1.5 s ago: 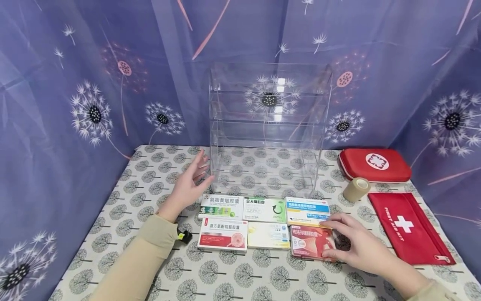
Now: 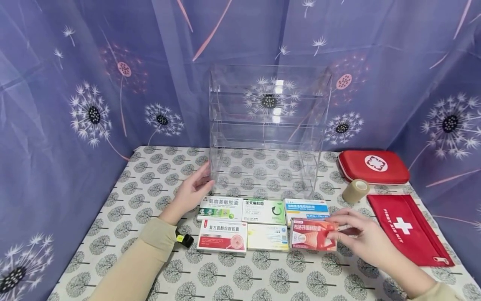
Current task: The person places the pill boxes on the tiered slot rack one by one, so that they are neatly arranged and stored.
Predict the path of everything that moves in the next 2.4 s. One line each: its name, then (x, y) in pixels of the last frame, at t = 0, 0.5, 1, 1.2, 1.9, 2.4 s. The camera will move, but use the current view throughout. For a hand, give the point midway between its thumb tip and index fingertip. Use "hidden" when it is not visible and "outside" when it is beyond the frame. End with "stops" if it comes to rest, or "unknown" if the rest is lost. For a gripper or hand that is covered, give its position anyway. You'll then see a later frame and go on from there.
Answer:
red pill box: (313, 235) (288, 188) (262, 130) (256, 110) (253, 64) (250, 68)
right hand: (329, 231) (305, 185) (282, 125) (275, 105) (269, 64) (265, 64)

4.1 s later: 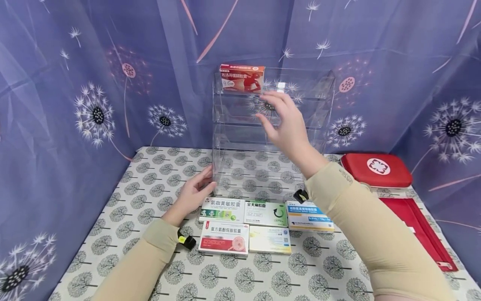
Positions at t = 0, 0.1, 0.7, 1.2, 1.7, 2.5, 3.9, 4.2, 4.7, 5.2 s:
yellow and white pill box: (270, 240) (270, 240) (270, 240) (270, 240) (270, 240) (270, 240) (273, 240) (279, 213) (292, 149) (298, 100)
right hand: (261, 105) (261, 117) (267, 186) (276, 220) (281, 235) (281, 241) (286, 234) (294, 208) (314, 147) (319, 94)

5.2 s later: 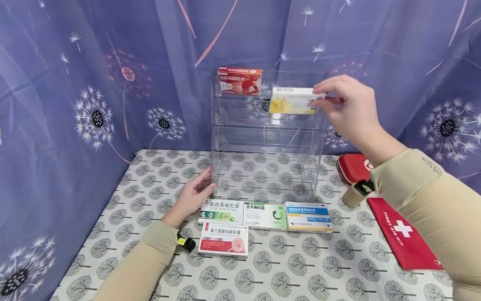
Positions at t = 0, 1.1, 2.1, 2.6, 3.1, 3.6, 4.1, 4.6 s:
yellow and white pill box: (295, 101) (301, 74) (293, 85) stops
right hand: (315, 96) (319, 67) (310, 80) (307, 78) (292, 108) (275, 153) (255, 186) (242, 218)

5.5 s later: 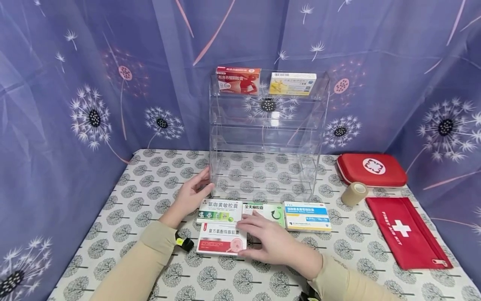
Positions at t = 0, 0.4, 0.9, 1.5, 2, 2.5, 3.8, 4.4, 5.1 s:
white pill box with red stripe: (222, 239) (222, 242) (220, 246) (220, 246) (221, 252) (230, 220) (249, 97) (244, 104) (238, 109)
right hand: (240, 241) (239, 244) (238, 240) (238, 248) (238, 243) (250, 215) (271, 97) (262, 102) (256, 105)

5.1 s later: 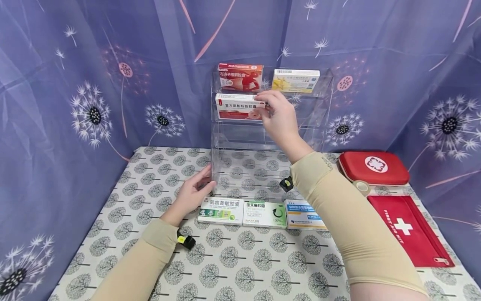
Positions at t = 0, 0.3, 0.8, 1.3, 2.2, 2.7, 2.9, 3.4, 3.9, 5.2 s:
blue and white pill box: (307, 215) (307, 215) (307, 215) (307, 215) (307, 215) (307, 215) (309, 215) (310, 215) (311, 215) (314, 129)
right hand: (258, 102) (258, 102) (260, 103) (274, 120) (294, 190) (314, 207) (317, 208) (317, 208) (319, 210) (336, 127)

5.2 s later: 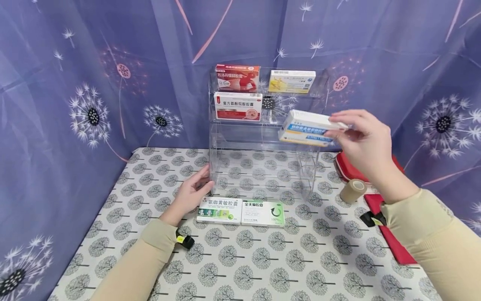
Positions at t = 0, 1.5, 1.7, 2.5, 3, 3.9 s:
blue and white pill box: (310, 129) (288, 107) stops
right hand: (332, 126) (301, 101) (301, 102) (303, 103) (292, 128) (262, 193)

